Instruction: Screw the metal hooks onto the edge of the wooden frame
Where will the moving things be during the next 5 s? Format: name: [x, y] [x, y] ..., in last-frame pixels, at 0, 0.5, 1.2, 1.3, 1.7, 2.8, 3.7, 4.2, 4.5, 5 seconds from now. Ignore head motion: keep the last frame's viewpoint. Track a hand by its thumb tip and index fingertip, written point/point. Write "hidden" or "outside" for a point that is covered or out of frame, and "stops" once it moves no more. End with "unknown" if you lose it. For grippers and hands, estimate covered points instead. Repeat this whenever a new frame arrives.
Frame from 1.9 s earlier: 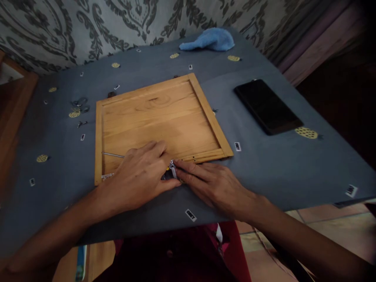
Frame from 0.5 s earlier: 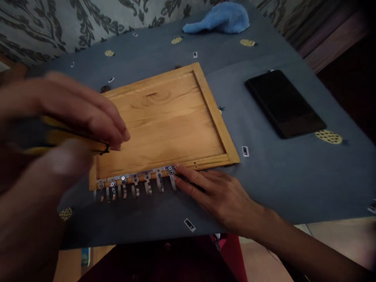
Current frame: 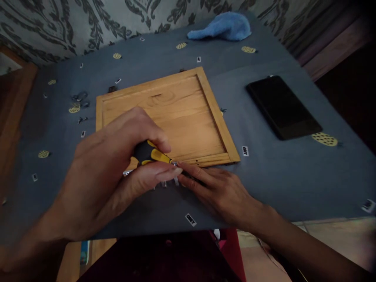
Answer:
yellow and black screwdriver: [156, 155] [162, 159] [170, 153] [171, 148] [173, 148] [169, 152] [170, 149] [173, 149] [175, 149] [159, 142]
left hand: [180, 161]/[174, 156] [179, 162]/[174, 160] [177, 156]/[172, 136] [175, 154]/[179, 135] [171, 150]/[186, 131] [178, 156]/[188, 137] [172, 152]/[190, 130] [177, 155]/[193, 132] [177, 154]/[191, 127] [161, 152]/[176, 113]

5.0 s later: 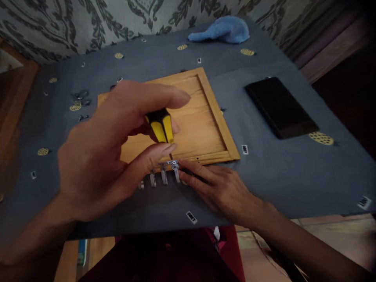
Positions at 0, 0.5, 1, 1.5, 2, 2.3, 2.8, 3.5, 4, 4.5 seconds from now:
yellow and black screwdriver: [164, 133] [174, 142] [177, 144] [176, 145] [175, 143] [173, 145] [169, 140] [173, 148] stops
left hand: [165, 145]/[183, 103] [171, 148]/[191, 123] [175, 147]/[195, 121] [175, 149]/[195, 120] [174, 148]/[194, 121] [175, 148]/[197, 127] [173, 146]/[194, 122] [180, 148]/[190, 129] [179, 149]/[187, 128] [178, 149]/[191, 128]

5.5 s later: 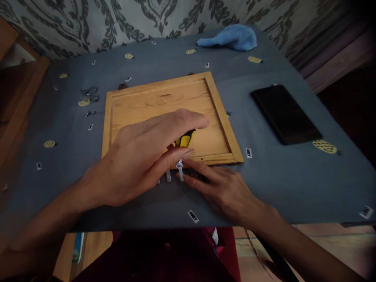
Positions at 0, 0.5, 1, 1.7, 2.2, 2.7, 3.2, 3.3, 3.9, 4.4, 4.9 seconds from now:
yellow and black screwdriver: [184, 142] [185, 141] [185, 136] [202, 125] [200, 129] [197, 134] [195, 138] [193, 135] [189, 135] [185, 135] [181, 141]
left hand: [187, 148]/[207, 123] [192, 148]/[210, 126] [199, 142]/[219, 134] unknown

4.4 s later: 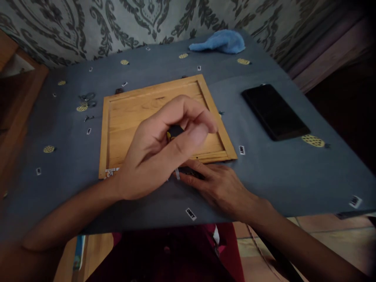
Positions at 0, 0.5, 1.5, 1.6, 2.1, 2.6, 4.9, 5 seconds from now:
yellow and black screwdriver: [173, 133] [172, 140] [171, 128] [172, 127] [173, 134] hidden [97, 148] [97, 148]
left hand: [213, 125]/[218, 134] [195, 144]/[202, 137] [198, 118]/[188, 147] [196, 117]/[187, 147] [194, 124]/[188, 150] [186, 122]/[180, 154] [92, 121]/[87, 116] [91, 123]/[86, 118]

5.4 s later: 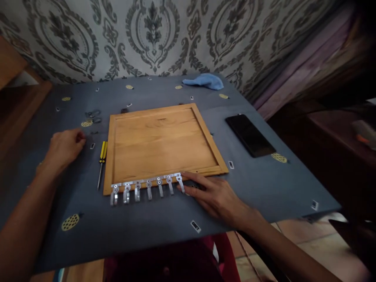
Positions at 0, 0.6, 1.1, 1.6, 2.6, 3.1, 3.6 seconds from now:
small dark screw: hidden [85, 134] [146, 155] [182, 178] [181, 177] hidden hidden
left hand: [90, 140]/[84, 139] [84, 135]/[85, 132] [148, 157]/[145, 154] [180, 177]/[183, 180] [180, 177]/[179, 180] unknown

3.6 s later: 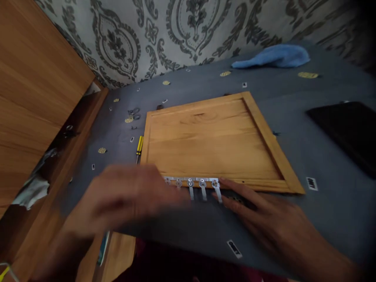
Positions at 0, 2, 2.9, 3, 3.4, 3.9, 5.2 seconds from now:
yellow and black screwdriver: [139, 150] [208, 155] [215, 164] [215, 164] [225, 164] [226, 168] [230, 168]
small dark screw: hidden [245, 187] [235, 184] [236, 184] [243, 183] hidden hidden
left hand: [137, 185]/[137, 180] [216, 157]/[220, 145] [217, 171]/[228, 160] [218, 172]/[228, 162] [220, 177]/[263, 146] [242, 175]/[258, 158] [237, 172]/[243, 151]
right hand: [249, 205]/[218, 198] [245, 207]/[217, 196] [242, 207]/[216, 196] [242, 207]/[216, 196] [243, 207]/[217, 196] [241, 207]/[217, 196] [240, 210]/[217, 195]

